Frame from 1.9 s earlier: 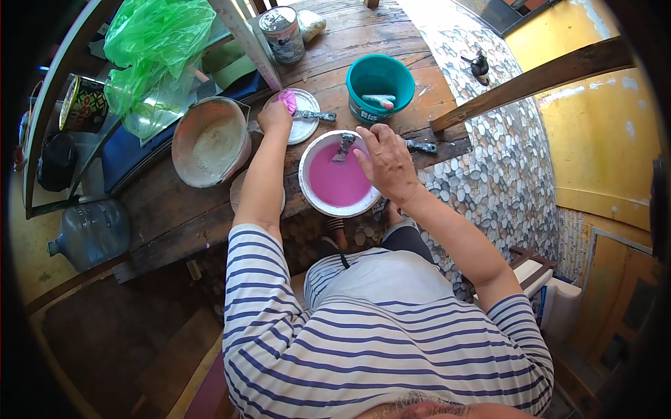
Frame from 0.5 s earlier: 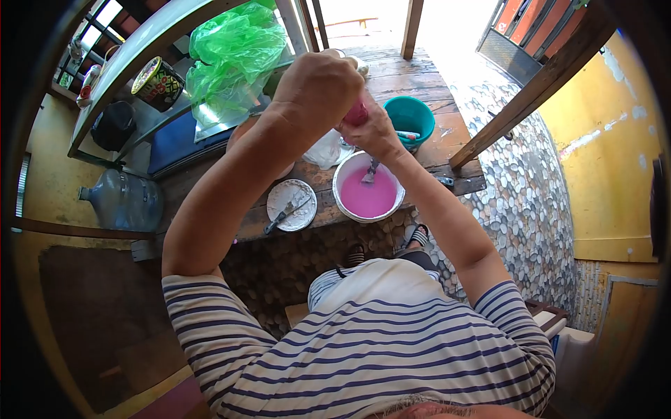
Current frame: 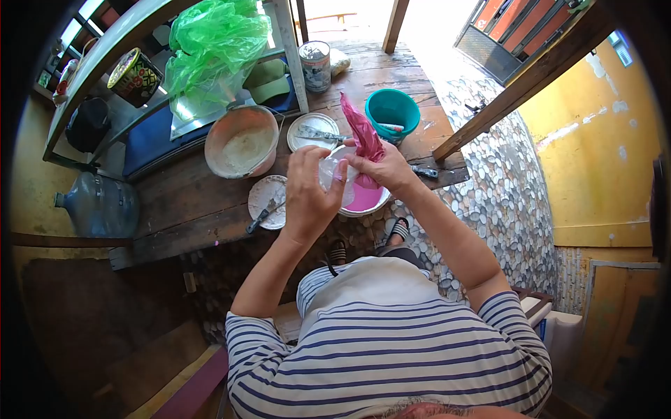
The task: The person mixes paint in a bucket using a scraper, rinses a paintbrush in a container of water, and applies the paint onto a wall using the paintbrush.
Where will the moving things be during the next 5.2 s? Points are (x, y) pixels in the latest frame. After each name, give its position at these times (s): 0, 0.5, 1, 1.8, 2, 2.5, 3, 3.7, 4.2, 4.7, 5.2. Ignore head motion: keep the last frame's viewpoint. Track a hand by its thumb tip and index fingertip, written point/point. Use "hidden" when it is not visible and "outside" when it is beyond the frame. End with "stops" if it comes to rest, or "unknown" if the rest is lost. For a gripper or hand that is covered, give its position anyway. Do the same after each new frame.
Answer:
plastic bag of pink paint: (362, 138) (379, 166) (377, 175) (383, 181) (385, 183) (383, 182) (383, 188) (378, 200) (376, 196) (373, 195) (370, 190)
left hand: (341, 164)/(329, 152) (373, 200)/(373, 200) (377, 209)/(373, 207) (385, 207)/(384, 195) (389, 210)/(390, 198) (390, 211)/(386, 194) (383, 219)/(383, 213) (377, 213)/(378, 215) (390, 217)/(384, 220) (392, 219)/(390, 218) (397, 214)/(394, 215)
right hand: (347, 159)/(347, 144) (362, 182)/(363, 171) (367, 188)/(367, 187) (374, 190)/(366, 186) (372, 198)/(365, 189) (375, 193)/(369, 202) (374, 197)/(368, 207) (373, 206)/(368, 212) (372, 206)/(369, 214) (378, 202)/(376, 212) (376, 195)/(377, 207)

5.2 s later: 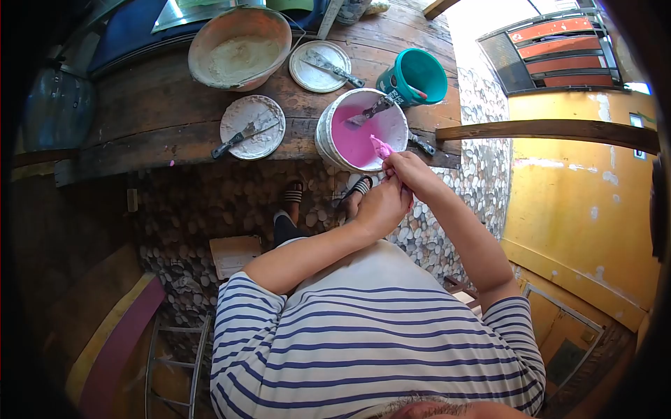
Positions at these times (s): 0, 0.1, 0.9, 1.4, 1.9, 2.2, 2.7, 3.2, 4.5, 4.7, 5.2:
plastic bag of pink paint: (383, 150) (382, 149) (375, 151) (374, 150) stops
left hand: (408, 187)/(402, 187) (408, 187)/(402, 187) (419, 194)/(410, 196) (413, 191)/(409, 193) (416, 185)/(408, 189) (418, 186)/(410, 191) (417, 180)/(413, 190) (416, 182)/(415, 195) (412, 178)/(412, 185) stops
right hand: (388, 157)/(382, 171) (388, 154)/(382, 168) (380, 149)/(388, 166) (378, 152)/(384, 162) (375, 151)/(385, 159) (372, 152)/(383, 155) (376, 154)/(382, 156) (375, 149)/(380, 155) (373, 144)/(376, 143) stops

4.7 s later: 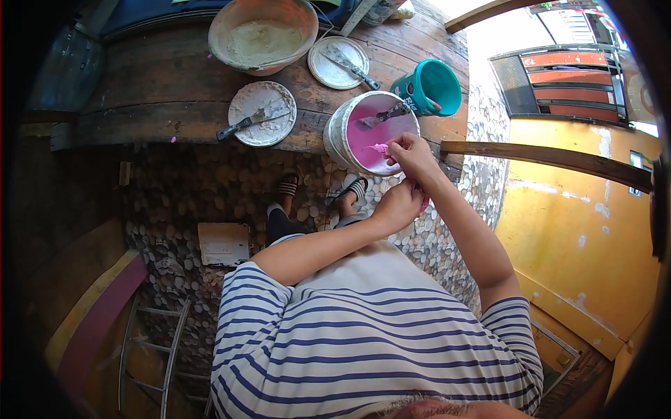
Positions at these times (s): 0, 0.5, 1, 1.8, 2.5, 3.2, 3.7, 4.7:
plastic bag of pink paint: (383, 150) (381, 151) (382, 149) (384, 150) (382, 150) (412, 190) (411, 188) (411, 195)

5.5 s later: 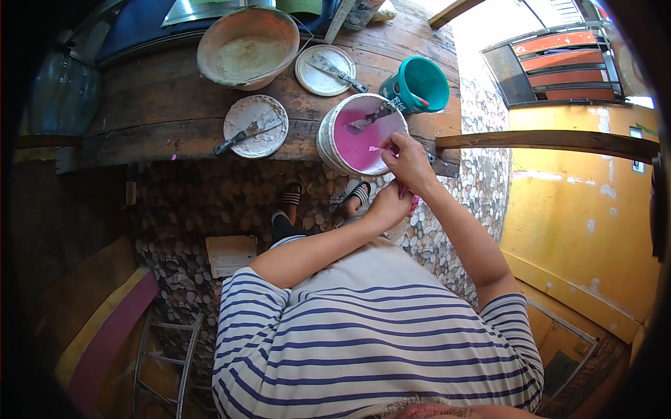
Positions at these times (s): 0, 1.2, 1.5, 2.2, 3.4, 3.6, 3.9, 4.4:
plastic bag of pink paint: (407, 194) (349, 46) (333, 51) (327, 58) (323, 68) (326, 73) stops
black-handled metal scraper: (372, 117) (372, 117) (372, 117) (372, 117) (372, 117) (371, 117) (367, 122) (377, 131)
left hand: (412, 187)/(409, 193) (345, 59)/(341, 48) (332, 59)/(329, 52) (329, 63)/(324, 54) (311, 77)/(305, 74) (321, 101)/(323, 106) (342, 121)/(337, 116) (351, 129)/(350, 114)
right hand: (384, 151)/(385, 146) (388, 59)/(398, 49) (430, 113)/(430, 105) (430, 150)/(427, 146) (399, 116)/(406, 97) (395, 117)/(400, 101) (382, 124)/(389, 113) (393, 140)/(400, 134)

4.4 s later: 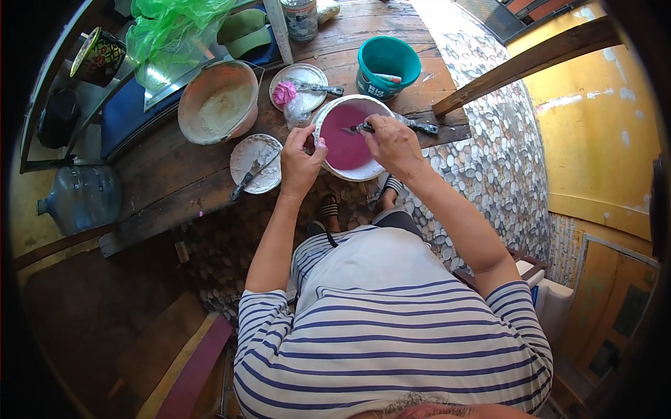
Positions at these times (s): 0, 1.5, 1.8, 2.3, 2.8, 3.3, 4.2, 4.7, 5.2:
black-handled metal scraper: (360, 128) (351, 157) (356, 156) (361, 150) (360, 155) (362, 158) (361, 154) (355, 158) (363, 149)
left hand: (323, 140)/(317, 127) (327, 153)/(320, 136) (328, 154)/(320, 136) stops
right hand: (366, 134)/(370, 125) (365, 166)/(363, 163) (366, 166)/(368, 161) (366, 158)/(374, 158) (366, 164)/(374, 160) (362, 165)/(372, 163) (363, 162)/(372, 160) (361, 166)/(369, 163) (370, 158)/(379, 159)

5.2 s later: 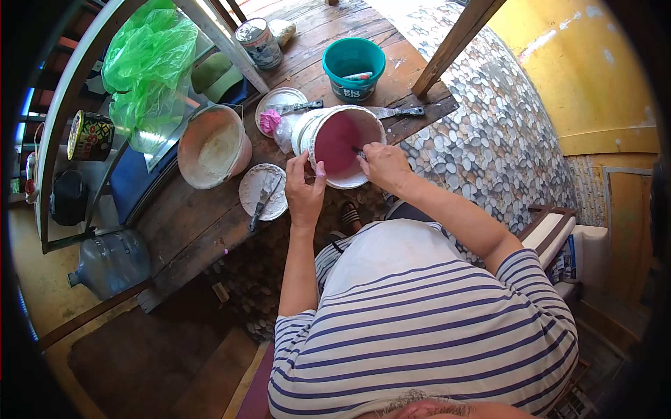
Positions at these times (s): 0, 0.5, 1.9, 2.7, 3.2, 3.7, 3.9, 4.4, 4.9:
black-handled metal scraper: (355, 151) (348, 164) (358, 145) (347, 163) (358, 133) (352, 160) (352, 136) (340, 133) (328, 145)
right hand: (360, 158)/(369, 156) (351, 170)/(357, 164) (360, 151)/(369, 148) (350, 168)/(351, 159) (364, 142)/(370, 138) (353, 164)/(361, 160) (355, 147)/(361, 143) (349, 146)/(352, 143) (345, 156)/(341, 152)

